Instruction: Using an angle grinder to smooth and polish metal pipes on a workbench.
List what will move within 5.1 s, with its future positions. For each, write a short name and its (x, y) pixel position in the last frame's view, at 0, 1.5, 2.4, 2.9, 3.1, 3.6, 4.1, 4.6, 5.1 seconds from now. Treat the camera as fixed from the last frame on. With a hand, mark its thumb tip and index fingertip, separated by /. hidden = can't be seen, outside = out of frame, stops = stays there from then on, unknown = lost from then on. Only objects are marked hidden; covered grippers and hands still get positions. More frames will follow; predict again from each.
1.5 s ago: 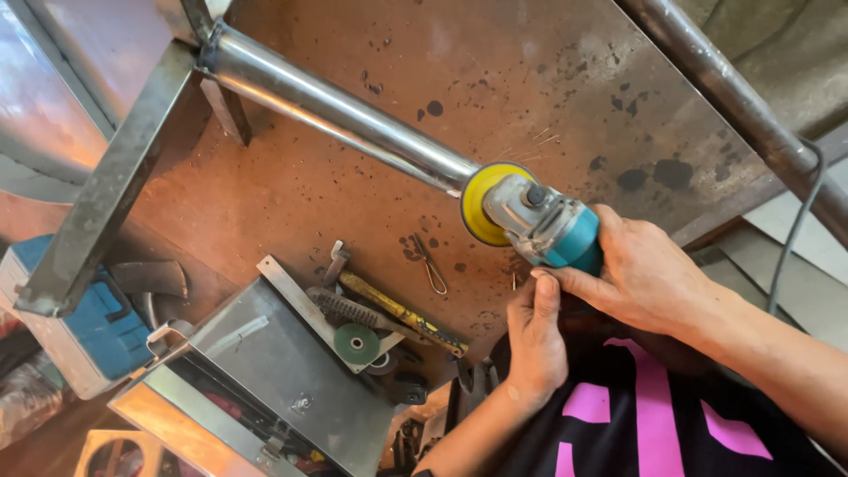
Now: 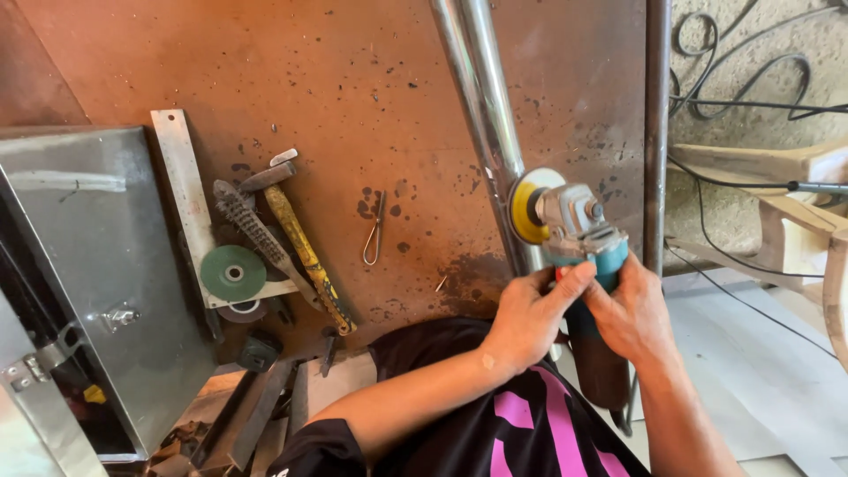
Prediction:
teal angle grinder with yellow disc: (578, 233) (553, 264) (537, 276) (528, 276) (522, 266) (515, 270) (526, 274) (525, 278) (517, 262)
left hand: (584, 269)/(578, 283) (548, 306)/(562, 308) (521, 313)/(554, 323) (511, 306)/(544, 331) (502, 303)/(543, 325) (495, 300)/(542, 321) (506, 303)/(546, 324) (510, 304)/(552, 325) (495, 298)/(540, 326)
right hand: (572, 269)/(584, 255) (540, 304)/(576, 283) (526, 326)/(574, 291) (516, 327)/(568, 297) (509, 323)/(564, 294) (505, 324)/(553, 292) (514, 325)/(566, 295) (515, 326)/(569, 300) (509, 317)/(559, 290)

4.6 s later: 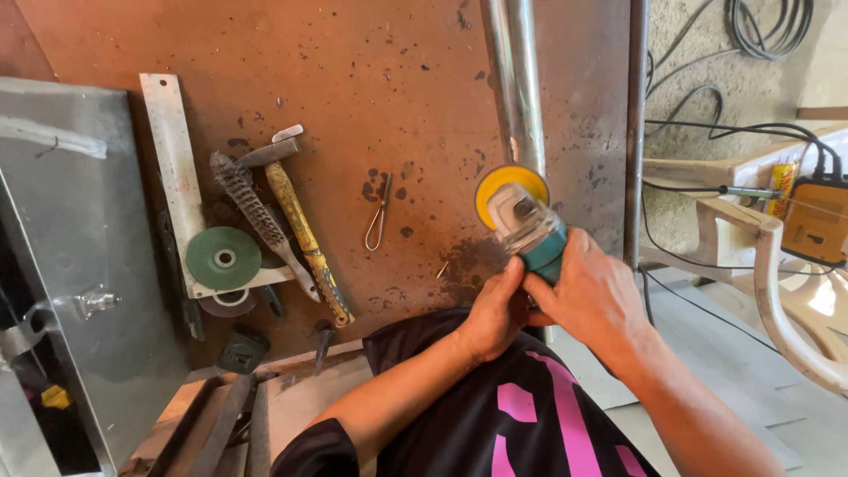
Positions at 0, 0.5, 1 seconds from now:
teal angle grinder with yellow disc: (529, 229) (521, 214) (551, 235)
left hand: (515, 255)/(553, 278) (497, 252)/(540, 280) (530, 274)/(559, 288)
right hand: (522, 275)/(573, 248) (516, 266)/(565, 237) (543, 280)/(590, 256)

